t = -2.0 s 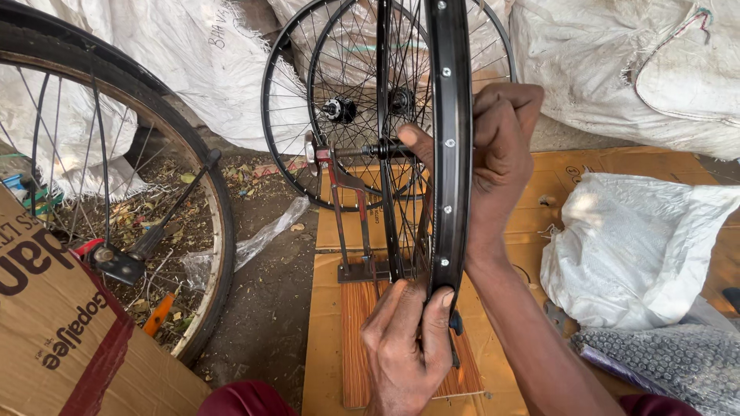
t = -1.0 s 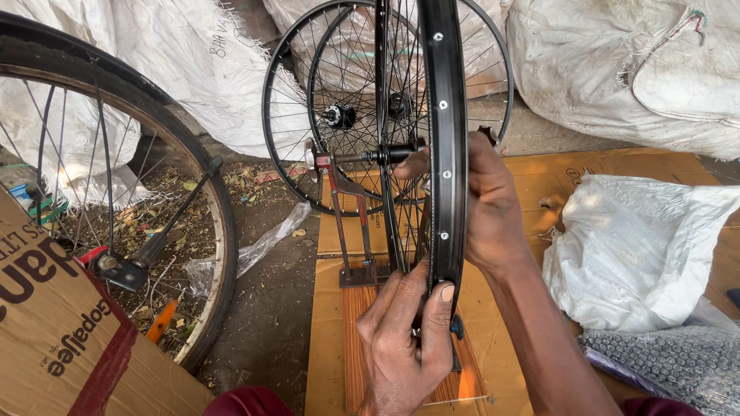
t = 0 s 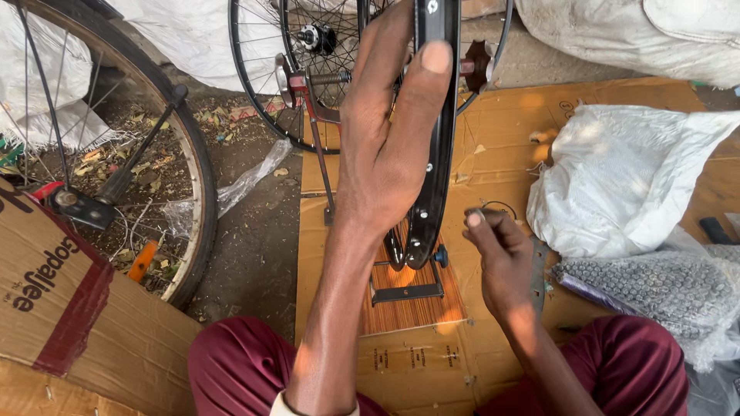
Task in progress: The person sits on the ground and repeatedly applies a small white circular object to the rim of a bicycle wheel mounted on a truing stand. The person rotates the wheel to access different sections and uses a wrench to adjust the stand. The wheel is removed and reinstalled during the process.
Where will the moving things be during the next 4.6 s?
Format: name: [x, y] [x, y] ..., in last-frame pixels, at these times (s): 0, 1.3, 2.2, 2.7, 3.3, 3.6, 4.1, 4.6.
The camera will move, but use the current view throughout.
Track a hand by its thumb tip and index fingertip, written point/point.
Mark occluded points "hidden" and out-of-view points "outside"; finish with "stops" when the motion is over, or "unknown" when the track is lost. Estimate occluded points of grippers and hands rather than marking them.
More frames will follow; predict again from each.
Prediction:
black spoked bicycle wheel: [416, 81] [394, 98] [390, 98] [391, 93] [382, 99] [383, 99] [391, 94] [408, 90]
small white round spoke key: [474, 216] [454, 308] stops
left hand: [432, 76]/[432, 13] [438, 203]/[405, 211] [441, 197]/[407, 220] [434, 223]/[412, 246] [441, 176]/[405, 195] [449, 166]/[415, 162] [435, 178]/[428, 173] [430, 222]/[430, 205]
right hand: [477, 218]/[470, 220] [447, 309]/[447, 314] stops

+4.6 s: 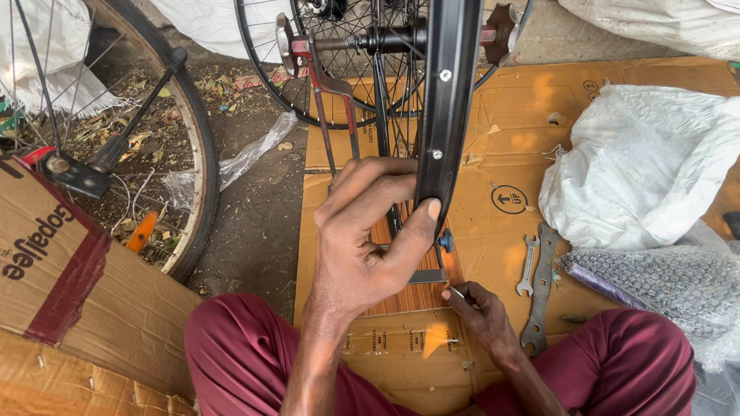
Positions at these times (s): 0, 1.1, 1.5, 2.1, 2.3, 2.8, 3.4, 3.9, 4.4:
black spoked bicycle wheel: [416, 52] [419, 40] [408, 22] [407, 14] [411, 17] [410, 24] [409, 19] stops
small white round spoke key: [457, 294] [447, 189] [411, 89] [409, 89] [409, 122] outside outside outside [418, 61]
left hand: [433, 204]/[434, 185] [408, 258]/[405, 248] [420, 227]/[409, 198] [417, 219]/[420, 218] [414, 230]/[414, 230] [416, 234]/[411, 238] [420, 232]/[413, 237] [426, 209]/[412, 194] [425, 207]/[421, 170]
right hand: [448, 292]/[450, 299] [436, 214]/[439, 167] [447, 89]/[408, 78] [397, 104]/[458, 92] [423, 127]/[435, 115] [456, 0]/outside outside [462, 14]/outside [487, 10]/[418, 25]

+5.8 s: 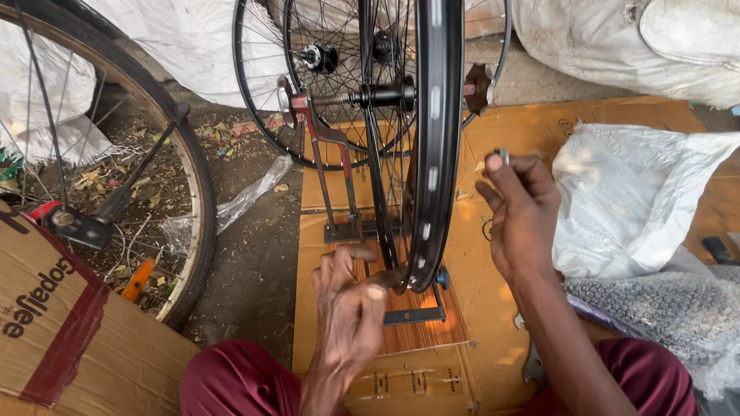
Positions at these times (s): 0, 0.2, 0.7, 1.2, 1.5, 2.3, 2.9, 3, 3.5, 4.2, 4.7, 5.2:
black spoked bicycle wheel: [405, 102] [406, 107] [406, 121] [406, 121] [403, 116] [406, 102] [400, 90] stops
small white round spoke key: [499, 158] [474, 258] [442, 327] [439, 328] [439, 328] [436, 330] hidden hidden hidden [485, 347] [485, 347] hidden
left hand: [380, 284]/[399, 271] [349, 261]/[370, 247] [333, 267]/[364, 256] [353, 259]/[372, 250] [398, 271]/[384, 246] [431, 269]/[406, 281] [386, 272]/[384, 262] [355, 236]/[355, 229] [285, 65]/[302, 89] [280, 64]/[298, 100] [284, 66]/[295, 98] [287, 56]/[298, 84]
right hand: [496, 164]/[500, 167] [476, 263]/[480, 269] [434, 332]/[441, 331] [432, 335]/[444, 335] [430, 334]/[447, 337] [427, 336]/[444, 332] [471, 334]/[486, 335] [475, 322]/[490, 325] [474, 24]/[484, 47] [453, 51]/[459, 88] [454, 66]/[464, 90] [458, 64]/[468, 90]

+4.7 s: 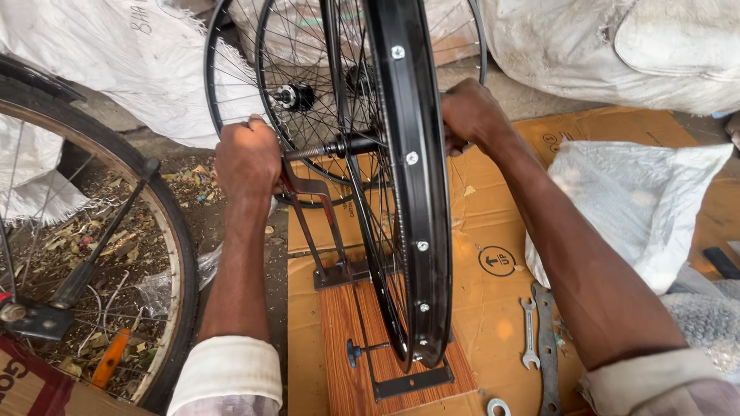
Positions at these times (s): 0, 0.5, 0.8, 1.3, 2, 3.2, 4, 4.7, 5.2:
dark star-shaped truing stand knob: [456, 134] hidden hidden hidden hidden [466, 126] [472, 121] [465, 124] [473, 123]
left hand: [254, 118]/[270, 148] [255, 110]/[270, 135] [262, 104]/[271, 136] [274, 110]/[276, 134] [289, 116]/[274, 141] [289, 125]/[272, 143] [292, 130]/[276, 145] stops
right hand: [433, 102]/[445, 126] [436, 99]/[450, 123] [450, 75]/[457, 116] [445, 86]/[456, 125] [451, 92]/[451, 92] [498, 83]/[484, 103] [488, 88]/[477, 78] [496, 92]/[476, 79] [476, 146]/[463, 102]

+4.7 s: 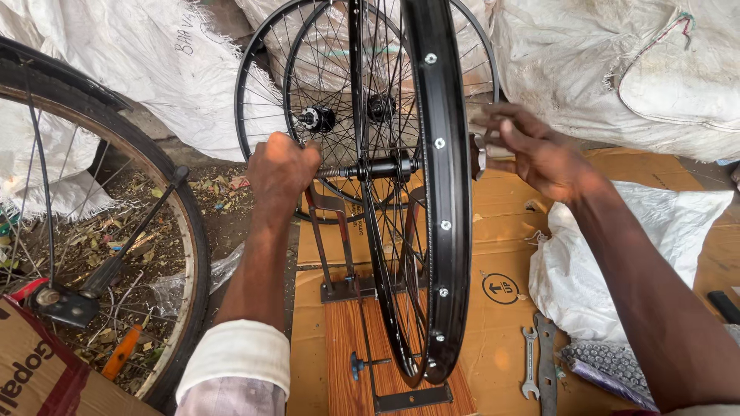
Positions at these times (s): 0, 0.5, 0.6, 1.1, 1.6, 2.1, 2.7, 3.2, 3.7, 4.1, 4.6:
black spoked bicycle wheel: [400, 169] [400, 169] [400, 169] [400, 169] [400, 169] [367, 187] [307, 153] [265, 156] [341, 142] [369, 154] [369, 154]
dark star-shaped truing stand knob: [476, 156] [484, 156] [483, 156] [477, 157] [475, 157] [475, 165] [476, 176] stops
left hand: [315, 148]/[304, 163] [317, 147]/[304, 166] [318, 147]/[305, 165] [318, 150]/[306, 166] [317, 150]/[303, 165] [313, 149]/[299, 162] [312, 171]/[306, 190] [313, 166]/[306, 183] [310, 149]/[301, 164] [310, 152]/[305, 170] [324, 149]/[299, 150]
right hand: [506, 130]/[488, 116] [486, 177]/[475, 136] [498, 162]/[478, 115] [488, 152]/[478, 135] [493, 138]/[477, 122] [386, 202]/[404, 92] [335, 88]/[337, 36] [345, 67]/[340, 55] [450, 89]/[452, 60] [482, 139]/[490, 110] [484, 357]/[479, 332]

